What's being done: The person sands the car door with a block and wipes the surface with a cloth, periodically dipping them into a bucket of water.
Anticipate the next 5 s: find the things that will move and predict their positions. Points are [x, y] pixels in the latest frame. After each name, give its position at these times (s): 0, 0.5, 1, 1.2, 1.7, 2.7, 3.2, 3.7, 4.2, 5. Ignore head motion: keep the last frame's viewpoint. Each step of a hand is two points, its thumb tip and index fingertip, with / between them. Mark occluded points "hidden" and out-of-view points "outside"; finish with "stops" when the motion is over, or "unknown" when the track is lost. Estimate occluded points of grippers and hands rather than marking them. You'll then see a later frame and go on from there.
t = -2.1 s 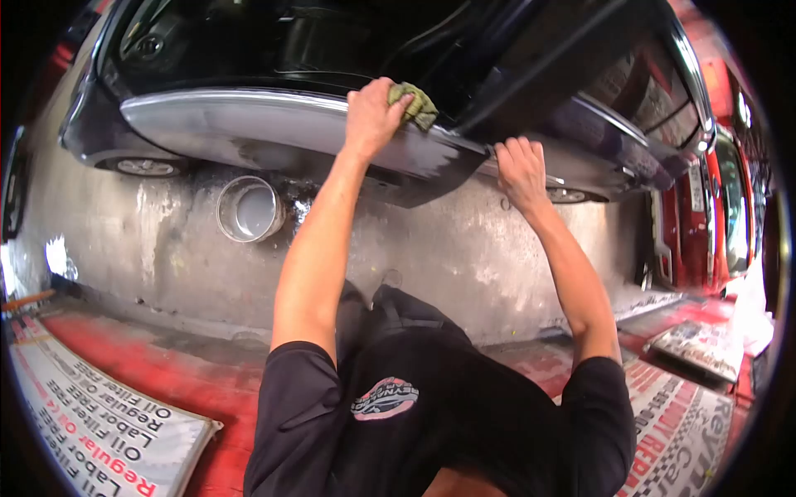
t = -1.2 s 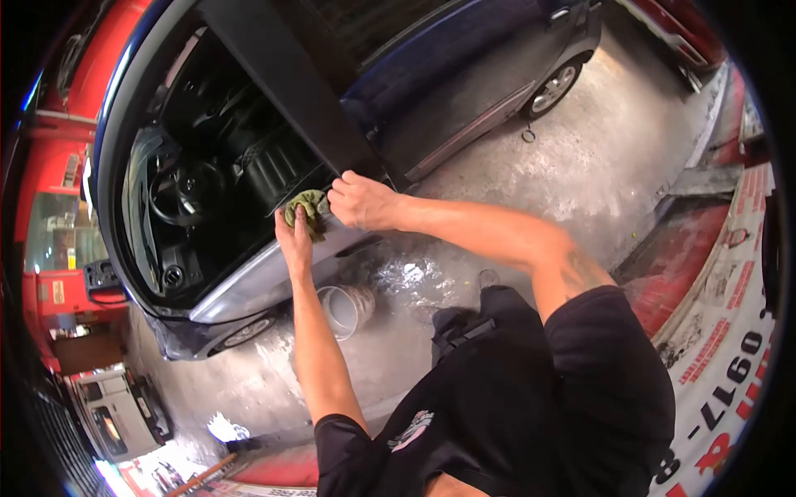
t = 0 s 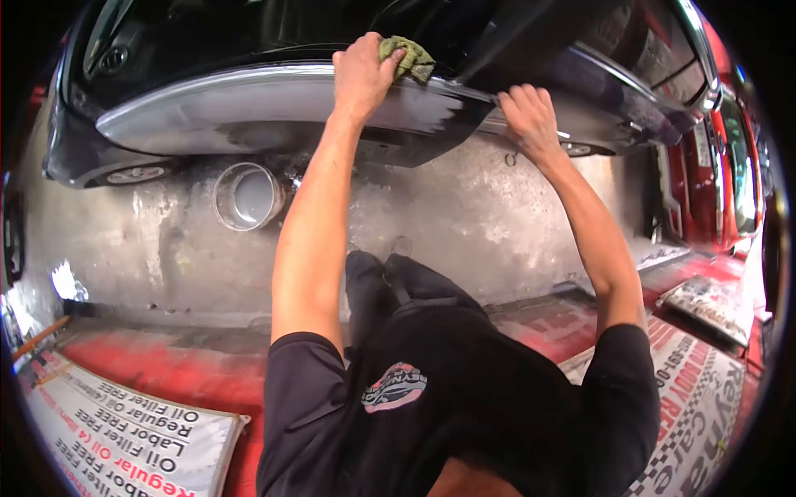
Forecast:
green cloth: [407, 57] [408, 57] [394, 74] [449, 90] [530, 151] [387, 58] stops
black and yellow sanding block: [498, 101] [525, 95] [554, 90] [553, 91] [558, 88] [467, 105] [492, 111] [456, 99] [493, 106] hidden
left hand: [402, 49]/[381, 47] [404, 51]/[384, 50] [409, 72]/[380, 73] [469, 104]/[455, 101] [526, 151]/[518, 140] [392, 57]/[374, 52] [391, 56]/[371, 53] [390, 53]/[370, 49] stops
right hand: [501, 108]/[503, 103] [456, 99]/[459, 95] [545, 91]/[543, 88] [545, 91]/[543, 87] [549, 88]/[545, 81] [479, 117]/[476, 102] [494, 116]/[490, 101] [468, 110]/[466, 99] [502, 110]/[498, 94] [498, 112]/[497, 103]

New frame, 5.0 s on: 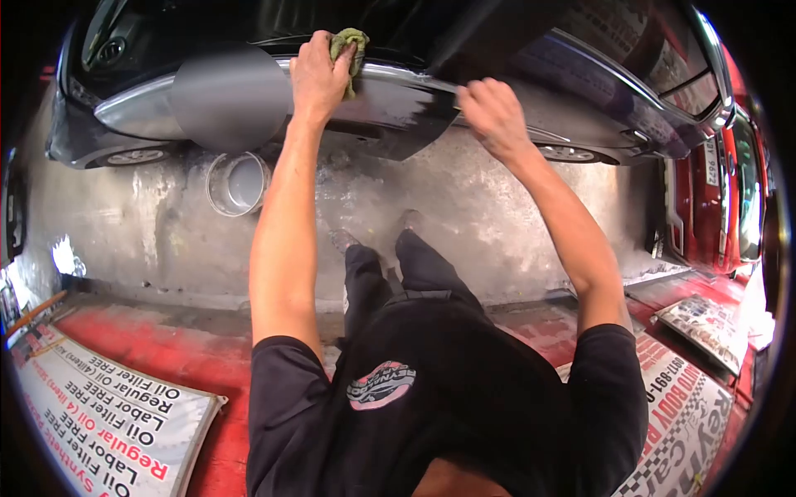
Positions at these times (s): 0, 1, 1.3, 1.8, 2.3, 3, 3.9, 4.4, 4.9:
green cloth: [350, 52] [349, 51] [350, 52] [349, 52] [348, 53] [453, 103] [334, 85] [349, 81] [353, 73]
black and yellow sanding block: hidden hidden [435, 92] [463, 101] [520, 102] [511, 89] [504, 91] [476, 97] [446, 79]
left hand: [353, 47]/[334, 42] [353, 50]/[335, 44] [354, 48]/[336, 42] [351, 49]/[332, 45] [347, 48]/[331, 43] [463, 112]/[450, 97] [333, 83]/[313, 69] [352, 70]/[337, 50] [356, 62]/[338, 43]
right hand: [467, 111]/[465, 101] [447, 106]/[446, 97] [446, 104]/[446, 97] [469, 112]/[467, 100] [515, 105]/[516, 95] [501, 80]/[492, 70] [496, 99]/[492, 84] [481, 103]/[481, 98] [458, 90]/[455, 83]

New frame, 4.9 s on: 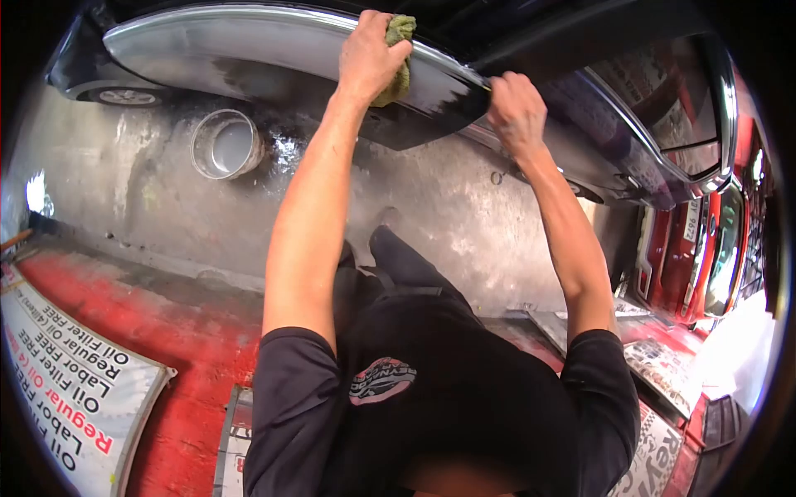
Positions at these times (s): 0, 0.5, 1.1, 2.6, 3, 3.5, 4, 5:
green cloth: [398, 52] [399, 48] [402, 45] [398, 46] [399, 48] [399, 43] [400, 45] [498, 103]
black and yellow sanding block: [489, 84] [514, 101] [492, 81] [480, 83] [482, 77] hidden hidden [563, 100]
left hand: [406, 43]/[392, 19] [409, 37]/[394, 17] [409, 37]/[395, 16] [404, 38]/[392, 17] [408, 38]/[395, 17] [407, 36]/[398, 16] [406, 33]/[396, 14] [507, 112]/[496, 97]
right hand: [496, 98]/[497, 91] [521, 113]/[523, 109] [504, 96]/[499, 80] [483, 92]/[479, 78] [488, 98]/[486, 81] [477, 82]/[477, 73] [486, 86]/[485, 78] [561, 86]/[556, 79]

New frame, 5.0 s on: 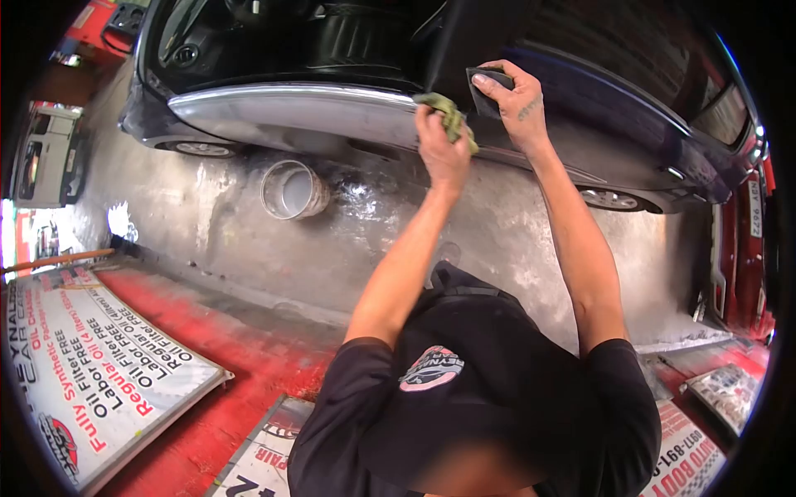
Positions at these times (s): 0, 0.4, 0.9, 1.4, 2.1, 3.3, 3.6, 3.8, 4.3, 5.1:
green cloth: [448, 117] [479, 140] [342, 112] [276, 109] [281, 100] [287, 92] [288, 92] [288, 94] [290, 91] [281, 96]
black and yellow sanding block: [489, 89] [486, 97] [482, 92] [458, 115] [380, 100] hidden hidden hidden hidden hidden
partly sanded car door: [320, 119] [320, 119] [320, 119] [303, 119] [300, 116] [310, 103] [312, 104] [312, 104] [312, 104] [298, 106]
left hand: [461, 122]/[443, 111] [478, 150]/[476, 127] [333, 110]/[322, 99] [274, 99]/[281, 83] [279, 88]/[282, 75] [283, 78]/[288, 67] [285, 79]/[290, 68] [283, 78]/[287, 68] [284, 77]/[290, 66] [278, 85]/[283, 74]
right hand: [476, 77]/[477, 73] [475, 86]/[475, 84] [471, 83]/[472, 81] [439, 121]/[440, 106] [383, 104]/[376, 85] [382, 89]/[380, 80] [373, 87]/[373, 80] [360, 88]/[361, 84] [370, 82]/[373, 80] [331, 94]/[332, 89]

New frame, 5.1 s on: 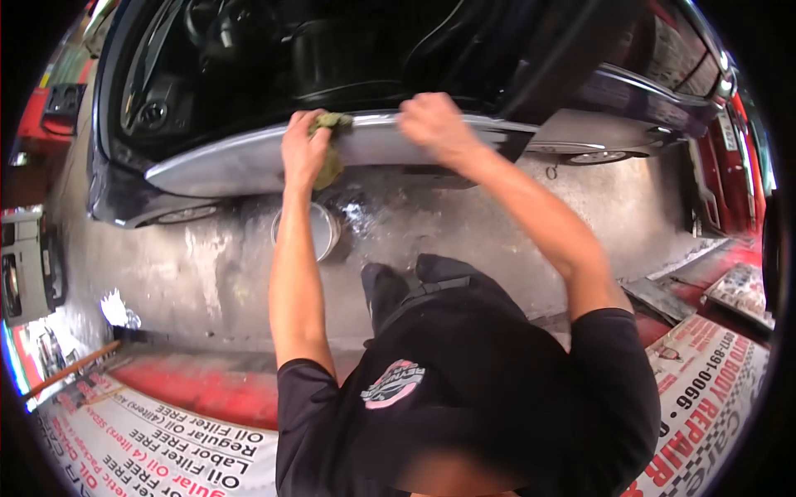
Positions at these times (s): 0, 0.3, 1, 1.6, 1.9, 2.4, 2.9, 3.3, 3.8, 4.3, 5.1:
green cloth: [328, 142] [329, 146] [314, 141] [317, 147] [316, 149] [311, 144] [248, 164] [246, 161] [229, 181] [228, 153] [499, 122]
black and yellow sanding block: hidden hidden [446, 131] hidden hidden hidden hidden hidden [480, 137] [558, 124] [556, 113]
partly sanded car door: [342, 148] [330, 161] [320, 158] [331, 151] [337, 152] [309, 161] [294, 157] [300, 159] [301, 164] [326, 162] [317, 154]
left hand: [323, 128]/[323, 113] [320, 135]/[323, 118] [306, 135]/[309, 118] [312, 132]/[313, 116] [309, 138]/[313, 122] [306, 146]/[305, 124] [240, 152]/[240, 133] [239, 154]/[240, 135] [219, 173]/[210, 157] [229, 150]/[217, 146] [479, 162]/[495, 126]
right hand: [411, 135]/[412, 129] [379, 140]/[381, 136] [449, 133]/[445, 122] [415, 136]/[411, 127] [454, 140]/[448, 126] [365, 141]/[361, 134] [281, 145]/[282, 142] [310, 147]/[309, 142] [467, 136]/[470, 123] [560, 114]/[556, 103] [559, 104]/[557, 93]

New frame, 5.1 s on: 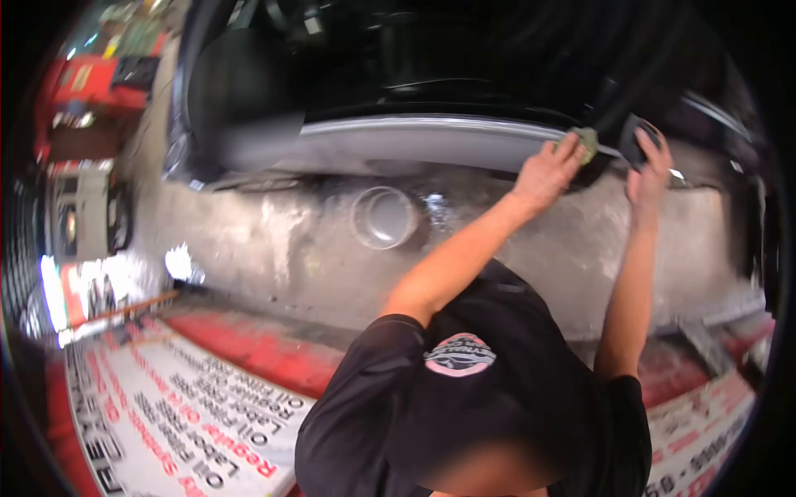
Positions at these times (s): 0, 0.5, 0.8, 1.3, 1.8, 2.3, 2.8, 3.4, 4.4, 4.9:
green cloth: [583, 143] [306, 141] [265, 163] [311, 202] [318, 212] [309, 203] [366, 172] [436, 143] stops
black and yellow sanding block: [638, 142] [646, 149] [615, 166] [305, 173] [323, 184] [315, 204] [301, 184] [369, 167] [379, 148] [371, 147]
partly sanded car door: [404, 145] [418, 144] [433, 147] [419, 151] stops
left hand: [562, 179]/[580, 147] [309, 153]/[300, 132] [262, 158]/[258, 151] [318, 191]/[316, 174] [320, 195]/[323, 183] [307, 191]/[315, 183] [300, 183]/[298, 167] [367, 159]/[365, 158] [381, 134]/[379, 143] [367, 134]/[369, 141]
right hand: [641, 133]/[640, 121] [652, 142]/[651, 128] [607, 158]/[618, 155] [294, 176]/[309, 162] [328, 178]/[323, 178] [298, 217]/[312, 175] [367, 182]/[370, 157] [446, 135]/[442, 121] stops

